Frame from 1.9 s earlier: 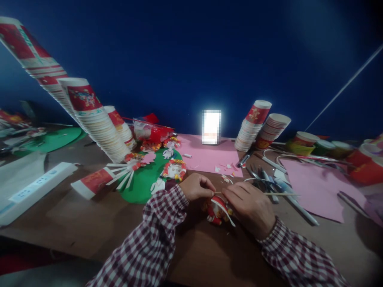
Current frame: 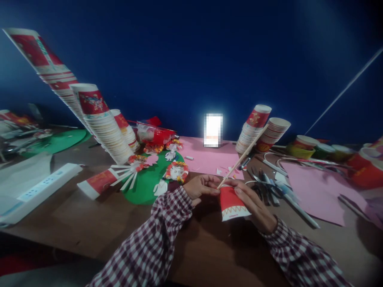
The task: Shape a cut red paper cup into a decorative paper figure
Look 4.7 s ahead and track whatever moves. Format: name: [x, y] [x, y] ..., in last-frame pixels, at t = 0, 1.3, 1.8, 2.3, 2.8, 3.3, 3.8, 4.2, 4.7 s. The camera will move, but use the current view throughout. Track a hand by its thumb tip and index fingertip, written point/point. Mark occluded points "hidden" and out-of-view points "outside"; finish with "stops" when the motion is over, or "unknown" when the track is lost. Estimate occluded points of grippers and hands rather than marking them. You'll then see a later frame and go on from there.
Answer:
cut red paper cup figure: [232, 203] [238, 204] [239, 205] [239, 206] [240, 208] [239, 208] [235, 201] [228, 185] [227, 181]
thin wooden stick: [243, 156] [254, 164] [256, 168] [256, 168] [255, 168] [260, 167] [254, 174] stops
left hand: [222, 193]/[220, 183] [226, 197]/[225, 184] [226, 199]/[222, 185] [226, 199]/[225, 185] [226, 200]/[224, 186] [226, 200]/[225, 187] [225, 194]/[221, 182] [216, 179]/[213, 173] [220, 181]/[219, 179]
right hand: [237, 189]/[225, 181] [236, 186]/[232, 180] [237, 185]/[231, 182] [237, 184]/[231, 183] [237, 185]/[231, 183] [245, 180]/[239, 179] [252, 175]/[253, 166] [244, 179]/[238, 177] [236, 185]/[232, 175]

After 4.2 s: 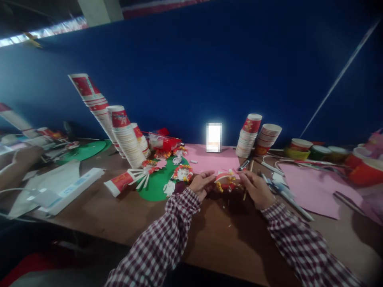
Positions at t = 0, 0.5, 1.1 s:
left hand: [217, 177]/[214, 173] [220, 178]/[220, 177] [223, 177]/[227, 178]
right hand: [240, 176]/[237, 175] [234, 181]/[231, 174] [233, 185]/[231, 173]

